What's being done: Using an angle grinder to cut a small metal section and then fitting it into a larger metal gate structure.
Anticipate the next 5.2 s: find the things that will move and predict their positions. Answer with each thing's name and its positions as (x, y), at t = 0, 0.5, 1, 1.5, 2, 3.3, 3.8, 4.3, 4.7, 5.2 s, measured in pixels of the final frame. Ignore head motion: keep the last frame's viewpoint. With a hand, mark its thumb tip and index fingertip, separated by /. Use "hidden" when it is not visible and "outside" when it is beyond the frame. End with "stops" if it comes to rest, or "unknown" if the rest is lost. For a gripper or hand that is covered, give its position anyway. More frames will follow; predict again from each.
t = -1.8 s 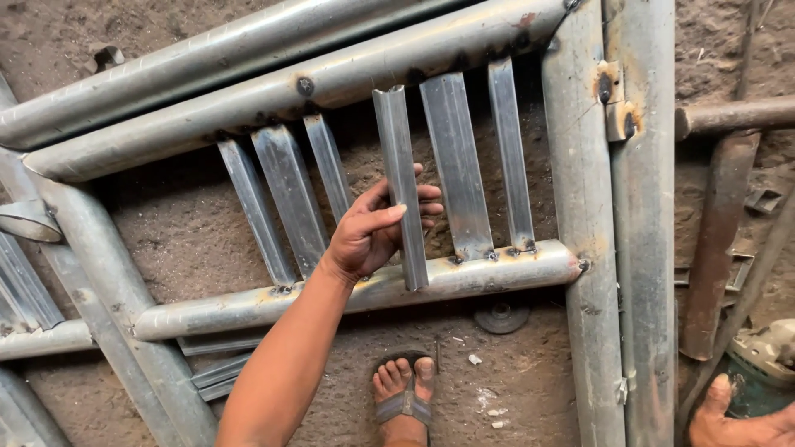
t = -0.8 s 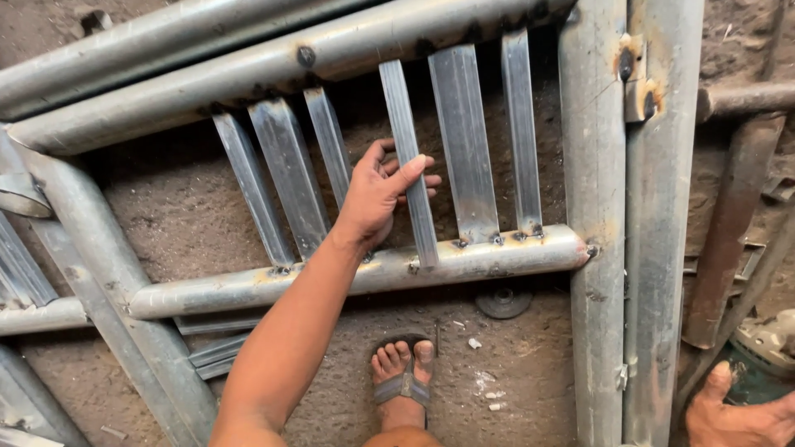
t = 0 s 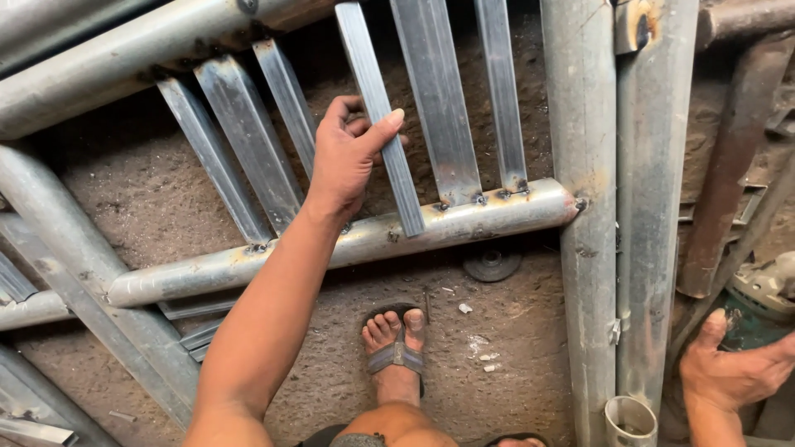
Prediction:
short square metal tube: (380, 119) (381, 128) (359, 128) (424, 193) (424, 193) (388, 122) (381, 108) stops
left hand: (398, 115)/(378, 107) (402, 113)/(384, 109) (360, 124)/(329, 113) outside outside (390, 99)/(387, 85) (399, 107)/(383, 88) stops
right hand: (718, 313)/outside (717, 309)/outside (712, 346)/(790, 325) (528, 366)/(518, 361) (471, 334)/(472, 329) (457, 227)/(464, 221) (452, 198)/(449, 194) (447, 200)/(443, 197) (453, 201)/(444, 198) (449, 203)/(438, 201)

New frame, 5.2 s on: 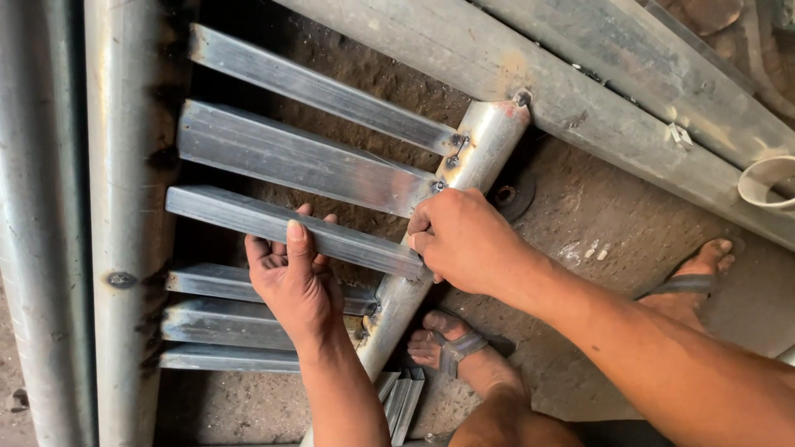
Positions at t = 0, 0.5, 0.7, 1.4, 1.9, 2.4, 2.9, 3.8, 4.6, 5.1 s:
right hand: (420, 241)/(412, 240) (422, 239)/(414, 244) (423, 239)/(415, 246) (439, 236)/(428, 239) (445, 236)/(430, 232) (455, 231)/(437, 227) (434, 238)/(419, 242) (426, 237)/(419, 248) (459, 291)/(427, 262) (449, 239)/(428, 241)

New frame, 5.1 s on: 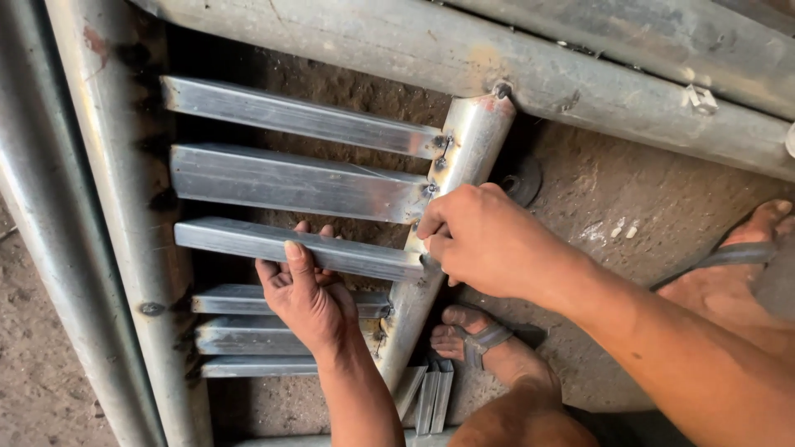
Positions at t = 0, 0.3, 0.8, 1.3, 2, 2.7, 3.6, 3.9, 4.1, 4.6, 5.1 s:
short square metal tube: (299, 250) (300, 249) (299, 249) (297, 248) (308, 251) (622, 184) (602, 138) (602, 138) (602, 138) (602, 138) (639, 93)
left hand: (290, 246)/(272, 238) (292, 245)/(274, 236) (293, 243)/(275, 235) (292, 242)/(272, 233) (314, 290)/(275, 269) (594, 240)/(574, 210) outside outside outside (767, 98)/(715, 70) (689, 56)/(707, 36)
right hand: (441, 243)/(424, 244) (426, 238)/(422, 251) (422, 238)/(421, 257) (420, 232)/(424, 254) (570, 281)/(541, 290) outside outside unknown

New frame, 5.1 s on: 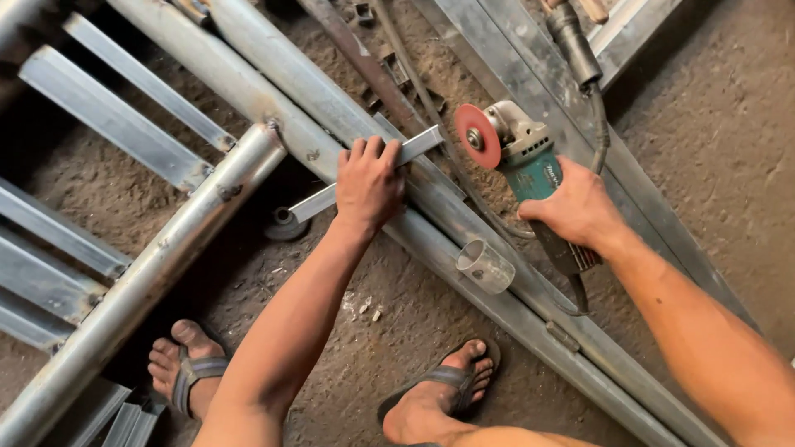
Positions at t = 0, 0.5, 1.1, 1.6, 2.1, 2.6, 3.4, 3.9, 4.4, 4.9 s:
teal angle grinder with red disc: (534, 176) (517, 182) (519, 181) (519, 175) (517, 172) (516, 166) (505, 151) (513, 169) (510, 172) (509, 164)
right hand: (511, 214)/(543, 185) (497, 218)/(524, 190) (503, 217)/(524, 185) (499, 214)/(524, 184) (499, 212)/(526, 186) (499, 206)/(527, 182) (488, 194)/(519, 169) (501, 212)/(533, 186) (492, 212)/(530, 186) (497, 207)/(533, 180)

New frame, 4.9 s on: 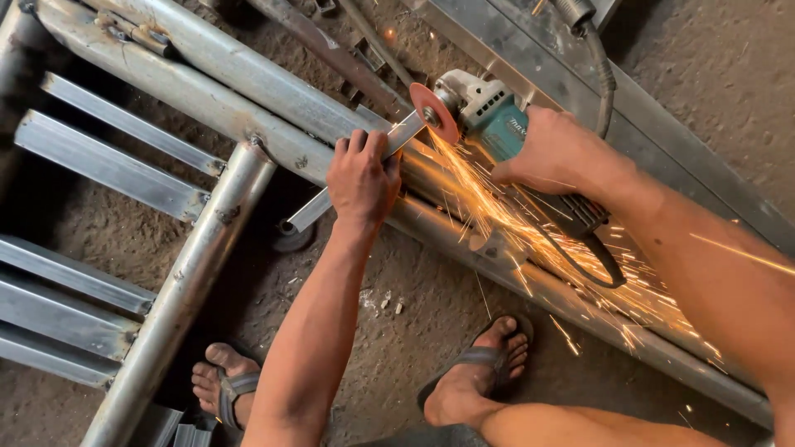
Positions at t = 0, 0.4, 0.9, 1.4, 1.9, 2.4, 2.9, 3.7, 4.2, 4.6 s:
teal angle grinder with red disc: (506, 130) (502, 123) (499, 126) (500, 129) (494, 119) (494, 119) (500, 130) (562, 136) (535, 112) (518, 121)
left hand: (396, 159)/(383, 147) (399, 160)/(383, 146) (399, 156)/(381, 145) (398, 153)/(383, 146) (401, 158)/(382, 151) (401, 162)/(385, 144) (402, 156)/(384, 148) (378, 170)/(383, 136) (377, 159)/(364, 150) (381, 153)/(371, 151)
right hand: (495, 181)/(531, 144) (479, 183)/(519, 139) (490, 174)/(524, 134) (479, 184)/(515, 148) (482, 166)/(516, 129) (484, 174)/(518, 134) (490, 189)/(522, 146) (547, 178)/(569, 144) (535, 156)/(557, 117) (514, 165)/(528, 118)

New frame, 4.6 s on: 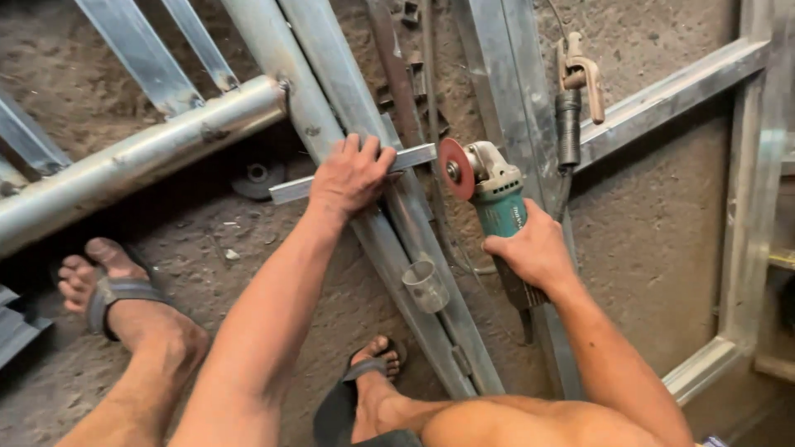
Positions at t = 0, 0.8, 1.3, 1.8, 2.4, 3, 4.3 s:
teal angle grinder with red disc: (502, 214) (495, 213) (493, 213) (495, 214) (494, 217) (494, 214) (504, 191)
left hand: (386, 166)/(379, 160) (403, 167)/(379, 151) (402, 170)/(381, 152) (401, 172)/(382, 160) (398, 171)/(381, 156) (399, 171)/(383, 158) (396, 184)/(386, 166)
right hand: (483, 244)/(508, 214) (478, 241)/(500, 215) (476, 243)/(499, 216) (476, 244)/(499, 221) (471, 251)/(494, 226) (472, 243)/(498, 222) (483, 215)/(506, 204)

